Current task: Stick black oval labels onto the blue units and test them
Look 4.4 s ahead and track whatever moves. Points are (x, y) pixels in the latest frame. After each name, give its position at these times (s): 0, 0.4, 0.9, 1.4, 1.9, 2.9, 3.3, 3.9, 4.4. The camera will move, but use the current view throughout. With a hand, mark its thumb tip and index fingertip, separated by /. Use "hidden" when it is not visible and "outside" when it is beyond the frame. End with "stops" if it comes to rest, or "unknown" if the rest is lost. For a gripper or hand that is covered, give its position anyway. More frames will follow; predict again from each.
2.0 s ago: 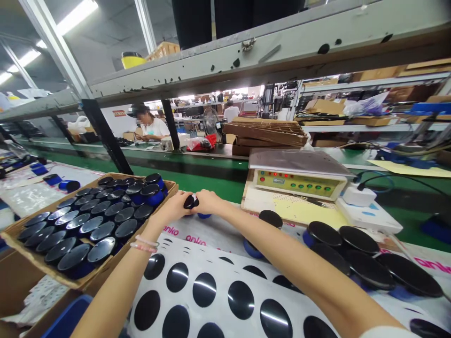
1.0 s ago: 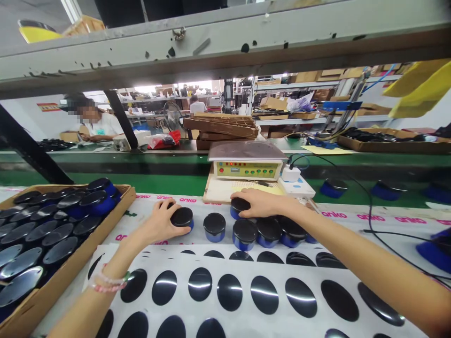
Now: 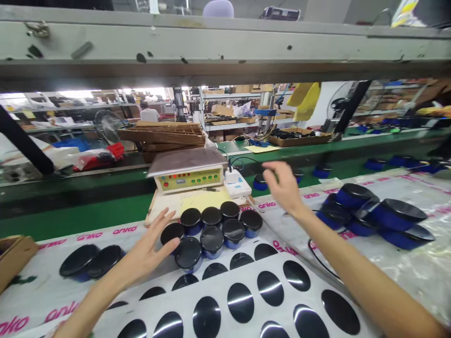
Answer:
blue unit with black top: (191, 221) (191, 221) (191, 221) (191, 221) (191, 221) (191, 221) (193, 217) (189, 215) (122, 217)
blue unit with black top: (261, 182) (257, 180) (377, 240) (325, 218) hidden hidden hidden hidden hidden
blue unit with black top: (296, 176) (296, 176) (296, 176) (291, 175) (386, 217) hidden hidden hidden hidden
left hand: (177, 239)/(177, 212) (188, 235)/(186, 216) (186, 236)/(186, 217) (183, 238)/(184, 218) (187, 234)/(185, 218) (187, 235)/(187, 219) (194, 225)/(192, 208) (190, 231)/(182, 190) (130, 215)/(121, 209)
right hand: (257, 178)/(255, 168) (256, 177)/(256, 171) (371, 236)/(375, 224) (285, 175)/(287, 168) (372, 220)/(370, 205) (327, 224)/(327, 233) (292, 229)/(287, 219) (175, 216)/(172, 209) (199, 214)/(196, 205)

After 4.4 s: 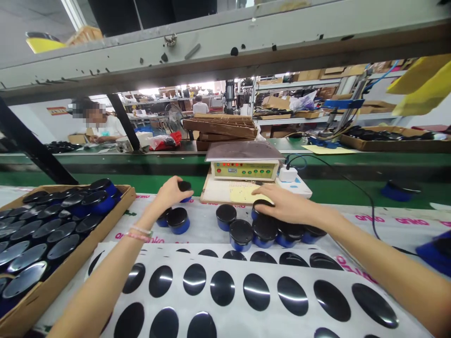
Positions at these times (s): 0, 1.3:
blue unit with black top: (184, 191) (178, 200)
blue unit with black top: (262, 207) (202, 203)
right hand: (255, 203)/(251, 194) (190, 197)/(194, 195)

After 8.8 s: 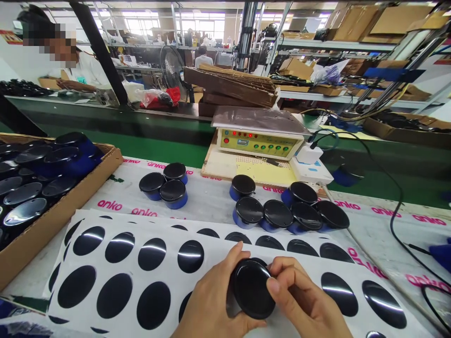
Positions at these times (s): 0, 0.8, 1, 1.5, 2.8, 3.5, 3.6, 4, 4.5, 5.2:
blue unit with black top: (242, 188) (242, 188) (242, 188) (242, 188) (242, 188) (240, 185) (239, 185) (242, 185) (258, 181) (238, 223)
blue unit with black top: (277, 216) (277, 216) (277, 216) (277, 216) (269, 243) (198, 188) stops
blue unit with black top: (252, 287) (254, 288) (255, 287) (137, 217) (104, 204) stops
black oval label: (254, 285) (255, 286) (255, 284) (136, 214) (103, 198) stops
left hand: (257, 322)/(239, 244) (252, 310)/(249, 250) (254, 310)/(267, 264) (145, 214)/(133, 188) (275, 271)/(272, 210) (172, 216)/(187, 169) (174, 210)/(187, 170) (173, 207)/(186, 170) (246, 221)/(242, 176) (233, 236)/(239, 204)
right hand: (271, 276)/(276, 299) (266, 275)/(284, 303) (275, 270)/(304, 302) (313, 239)/(314, 231) (273, 256)/(258, 214) (220, 190)/(220, 171) (228, 195)/(232, 173) (235, 193)/(237, 179) (259, 191)/(244, 174) (236, 222)/(229, 207)

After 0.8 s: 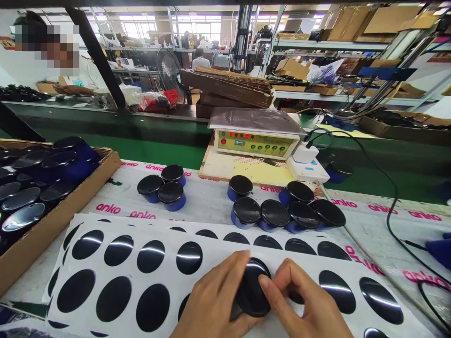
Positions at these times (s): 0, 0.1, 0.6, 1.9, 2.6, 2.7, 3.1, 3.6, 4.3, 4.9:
blue unit with black top: (240, 188) (240, 188) (240, 188) (240, 188) (238, 186) (237, 185) (240, 185) (255, 181) (235, 223) (214, 221)
blue unit with black top: (245, 212) (245, 212) (245, 212) (245, 212) (245, 212) (245, 212) (245, 212) (245, 212) (245, 212) (265, 197)
blue unit with black top: (274, 215) (274, 215) (274, 215) (265, 242) (197, 189) stops
blue unit with black top: (252, 287) (253, 286) (136, 220) (103, 208) stops
black oval label: (254, 285) (254, 284) (135, 217) (102, 202) stops
left hand: (252, 310)/(247, 250) (254, 310)/(266, 264) (144, 217)/(132, 192) (272, 270)/(268, 210) (171, 218)/(185, 172) (173, 212)/(186, 172) (172, 209)/(184, 172) (244, 221)/(239, 177) (232, 236)/(236, 205) (215, 233)/(216, 205)
right hand: (264, 275)/(282, 302) (273, 270)/(302, 300) (310, 237)/(312, 230) (269, 255)/(254, 214) (218, 191)/(218, 172) (227, 196)/(230, 174) (233, 193)/(235, 180) (256, 191)/(241, 175) (233, 222)/(226, 207) (274, 209)/(258, 185)

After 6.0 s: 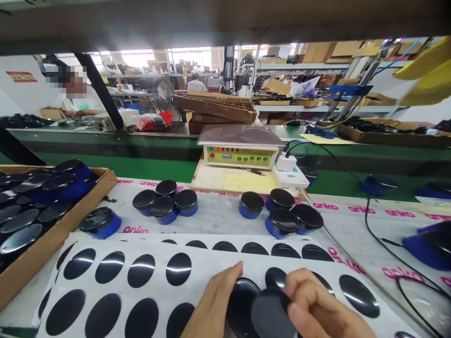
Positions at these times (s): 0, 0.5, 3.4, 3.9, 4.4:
blue unit with black top: (242, 306) (247, 311) (112, 182) (111, 181) (100, 181)
black oval label: (246, 302) (247, 309) (110, 178) (110, 178) (97, 177)
left hand: outside/(240, 266) outside/(232, 264) (118, 189)/(111, 171) (122, 189)/(111, 163) (161, 195)/(154, 167)

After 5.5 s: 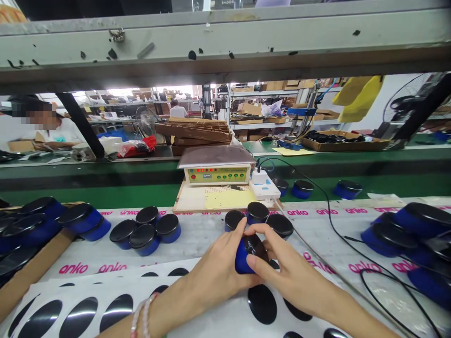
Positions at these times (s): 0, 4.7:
blue unit with black top: (235, 222) (247, 321)
blue unit with black top: (250, 254) (158, 253)
left hand: (258, 279)/(247, 219) outside/(245, 301)

